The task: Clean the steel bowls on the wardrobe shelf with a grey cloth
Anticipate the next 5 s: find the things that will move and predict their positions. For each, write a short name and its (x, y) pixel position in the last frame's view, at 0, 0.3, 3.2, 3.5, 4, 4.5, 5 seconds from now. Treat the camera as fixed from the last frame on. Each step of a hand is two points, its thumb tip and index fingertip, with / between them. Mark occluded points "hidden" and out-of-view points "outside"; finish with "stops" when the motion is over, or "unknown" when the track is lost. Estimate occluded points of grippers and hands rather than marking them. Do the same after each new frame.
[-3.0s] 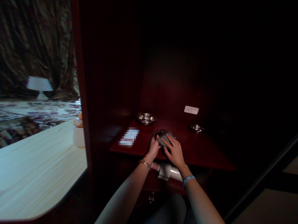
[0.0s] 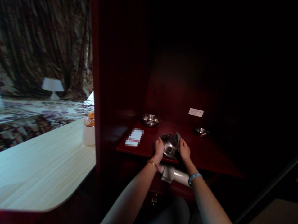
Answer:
grey cloth: (178, 139) (180, 141) (163, 136) (164, 135) (170, 134) (177, 138) (179, 145)
right hand: (182, 140)/(179, 139) (183, 143)/(181, 142) (165, 137)/(164, 135) (166, 135)/(166, 135) (173, 135)/(171, 133) (179, 140)/(178, 136) (177, 150)/(182, 143)

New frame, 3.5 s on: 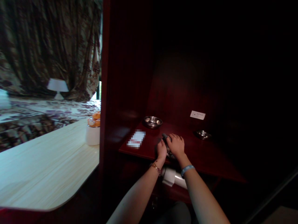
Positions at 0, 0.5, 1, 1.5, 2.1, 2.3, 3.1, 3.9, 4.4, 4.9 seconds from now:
steel bowl: (169, 148) (170, 147) (170, 147) (171, 147) (171, 145) (172, 143) stops
grey cloth: (166, 138) (171, 136) (178, 141) (181, 148) (175, 148) (170, 144) stops
left hand: (164, 139)/(168, 143) (164, 139)/(168, 145) (162, 139)/(167, 146) (162, 139)/(166, 146) (163, 138)/(166, 146) (165, 139)/(168, 145) (168, 143)/(169, 146) stops
right hand: (168, 137)/(168, 137) (175, 137)/(173, 135) (181, 143)/(179, 139) (179, 152)/(184, 145) (173, 157)/(177, 146) (171, 155)/(170, 144) (170, 153)/(168, 142) (170, 153)/(167, 142) (170, 154)/(168, 142) (172, 154)/(167, 143)

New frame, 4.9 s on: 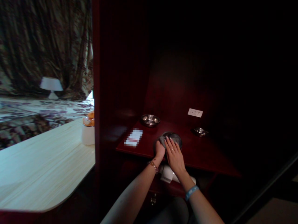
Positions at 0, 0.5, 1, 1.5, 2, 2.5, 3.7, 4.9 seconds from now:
grey cloth: (165, 141) (165, 141) (165, 141) (163, 139) (162, 136) (167, 135) (179, 143) (181, 154)
right hand: (169, 152)/(164, 141) (170, 152)/(165, 141) (168, 152)/(164, 140) (165, 148)/(162, 138) (164, 141)/(162, 136) (169, 134)/(168, 134) (182, 144)/(177, 141) (181, 152)/(181, 150)

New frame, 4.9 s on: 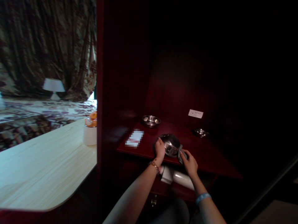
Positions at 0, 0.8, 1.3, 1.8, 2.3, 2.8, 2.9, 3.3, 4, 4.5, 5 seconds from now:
grey cloth: (181, 155) (179, 158) (173, 159) (169, 156) (173, 144) (164, 140) (164, 140) (166, 142) (178, 146) (182, 146) (181, 149)
left hand: (160, 137)/(164, 144) (160, 137)/(164, 144) (160, 137)/(164, 144) (162, 136)/(167, 143) (162, 136)/(166, 143) (165, 140)/(167, 141) (164, 140)/(167, 141) (163, 138)/(166, 142) (156, 136)/(160, 138) stops
right hand: (182, 153)/(182, 150) (180, 156)/(178, 155) (173, 157)/(172, 156) (169, 153)/(167, 152) (176, 145)/(173, 142) (167, 146)/(162, 138) (167, 146)/(162, 138) (169, 149)/(166, 140) (179, 142)/(174, 141) (185, 144)/(186, 141) (182, 143)/(178, 143)

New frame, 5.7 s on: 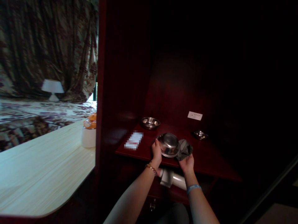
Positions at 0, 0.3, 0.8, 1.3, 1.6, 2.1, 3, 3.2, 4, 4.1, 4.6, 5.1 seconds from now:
steel bowl: (168, 144) (169, 145) (168, 144) (168, 144) (167, 144) (173, 139) (173, 140) (175, 138) (171, 141) (172, 141) (175, 137) (170, 139)
grey cloth: (184, 149) (184, 150) (180, 151) (176, 152) (175, 152) (178, 145) (178, 146) (179, 145) (178, 144) (178, 145) (179, 145) (175, 147)
left hand: (157, 138)/(160, 141) (158, 138)/(161, 141) (157, 139)/(160, 140) (156, 139)/(159, 140) (156, 139)/(161, 138) (166, 139)/(171, 140) (163, 138)/(168, 139) (169, 140)/(171, 139) (164, 138)/(166, 140) (164, 137)/(166, 139) (167, 137)/(170, 137) (162, 137)/(165, 136)
right hand: (188, 148)/(184, 145) (188, 147)/(184, 145) (182, 144)/(174, 143) (178, 145)/(172, 145) (176, 147)/(174, 147) (179, 143)/(176, 141) (178, 144)/(177, 142) (181, 143)/(179, 141) (179, 144)/(177, 143) (180, 143)/(178, 143) (181, 143)/(179, 141) (178, 142)/(175, 140)

